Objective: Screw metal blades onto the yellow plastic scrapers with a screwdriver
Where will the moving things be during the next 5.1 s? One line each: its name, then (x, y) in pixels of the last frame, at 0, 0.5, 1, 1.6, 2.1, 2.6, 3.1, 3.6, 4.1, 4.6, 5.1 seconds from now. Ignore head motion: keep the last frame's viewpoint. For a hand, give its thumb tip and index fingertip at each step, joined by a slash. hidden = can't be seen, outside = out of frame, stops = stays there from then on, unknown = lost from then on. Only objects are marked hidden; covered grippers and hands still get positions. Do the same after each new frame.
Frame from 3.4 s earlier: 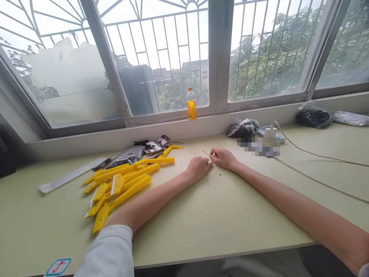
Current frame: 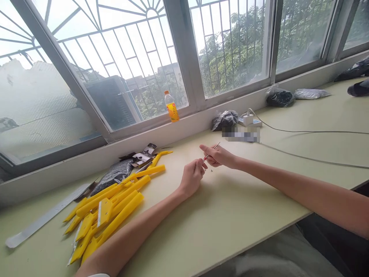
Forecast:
small screwdriver with clear handle: (210, 153) (205, 152) (189, 160) (202, 155) (202, 163) (199, 160) (201, 160) (200, 156) (202, 157) (201, 161) (203, 163)
left hand: (203, 158)/(205, 169) (211, 165)/(212, 168) (200, 157)/(200, 163) (205, 164)/(204, 156) (198, 163)/(201, 166) (200, 162)/(203, 165) (199, 163)/(201, 165) (197, 161)/(199, 167) (199, 162)/(200, 167) (202, 164)/(203, 166) (203, 164)/(205, 166)
right hand: (199, 146)/(215, 157) (199, 152)/(210, 162) (198, 161)/(196, 166) (204, 153)/(218, 154) (203, 160)/(213, 165) (200, 157)/(206, 164) (199, 151)/(216, 159) (204, 146)/(215, 157) (206, 147)/(216, 155) (201, 159)/(212, 165) (208, 164)/(215, 165)

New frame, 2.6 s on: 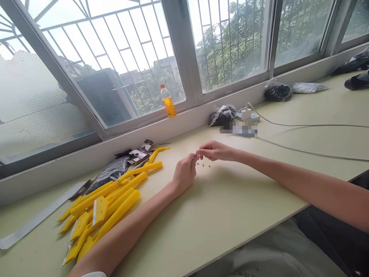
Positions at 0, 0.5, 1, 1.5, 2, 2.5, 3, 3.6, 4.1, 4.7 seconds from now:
right hand: (197, 153)/(204, 160) (196, 147)/(214, 154) (201, 142)/(212, 152) (203, 143)/(214, 151) (198, 155)/(209, 160) (205, 160)/(213, 160) (205, 163)/(210, 162) (204, 164)/(211, 161) stops

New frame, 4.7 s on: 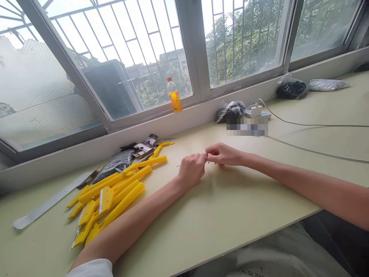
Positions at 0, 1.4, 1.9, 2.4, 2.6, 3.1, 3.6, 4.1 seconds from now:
small screwdriver with clear handle: (205, 158) (203, 153) (204, 153) (204, 146) (197, 146) (205, 145) (202, 146) (206, 146)
left hand: (203, 159)/(203, 162) (205, 155)/(206, 157) (203, 159)/(207, 163) (204, 153)/(205, 158) (200, 148)/(201, 154) (213, 156)/(219, 159) (209, 155)/(213, 157) (213, 158)/(215, 161)
right hand: (208, 158)/(217, 159) (205, 149)/(218, 153) (203, 152)/(219, 157) (204, 148)/(208, 154) (202, 150)/(201, 151) (203, 144)/(210, 149) (205, 147)/(201, 141) (206, 148)/(198, 147)

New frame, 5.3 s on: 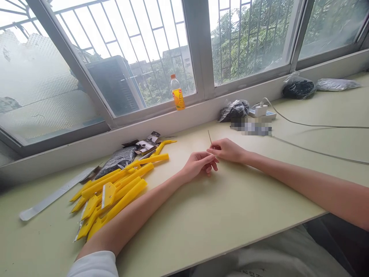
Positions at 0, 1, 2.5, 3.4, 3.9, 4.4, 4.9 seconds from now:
left hand: (216, 155)/(219, 163) (217, 156)/(219, 164) (217, 157)/(219, 164) (217, 157)/(220, 165) (218, 157)/(220, 165) (215, 152)/(216, 160) (212, 149)/(208, 153)
right hand: (209, 150)/(215, 155) (209, 150)/(212, 152) (211, 153)/(214, 155) (210, 153)/(212, 156) (209, 147)/(211, 152) (206, 148)/(210, 153) (207, 140)/(205, 150)

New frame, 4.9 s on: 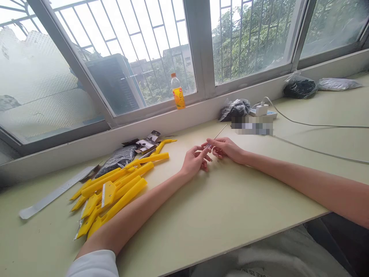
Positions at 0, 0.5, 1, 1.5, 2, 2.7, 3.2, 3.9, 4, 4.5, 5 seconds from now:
small screwdriver with clear handle: (214, 140) (214, 141) (216, 146) (221, 155) (222, 149) (223, 149) (223, 154) stops
left hand: (212, 148)/(208, 152) (205, 144)/(204, 155) (204, 144)/(203, 155) (210, 149)/(209, 152) (207, 153)/(208, 150) (210, 159)/(207, 155) (204, 157)/(207, 159) (201, 156)/(201, 159) stops
right hand: (208, 139)/(205, 149) (212, 132)/(221, 149) (208, 144)/(222, 153) (205, 150)/(218, 163) (210, 143)/(222, 156) (213, 147)/(226, 155) (211, 155)/(225, 161) (206, 156)/(222, 163) stops

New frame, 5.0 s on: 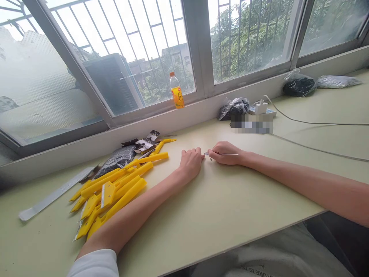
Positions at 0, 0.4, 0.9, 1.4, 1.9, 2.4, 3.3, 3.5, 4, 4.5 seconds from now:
left hand: (203, 155)/(200, 158) (205, 156)/(198, 159) (208, 158)/(199, 164) (207, 159)/(201, 164) (203, 160)/(200, 165) (207, 156)/(201, 164) (219, 166)/(209, 161) (217, 163)/(211, 162) (219, 163)/(205, 169) (219, 163)/(202, 171)

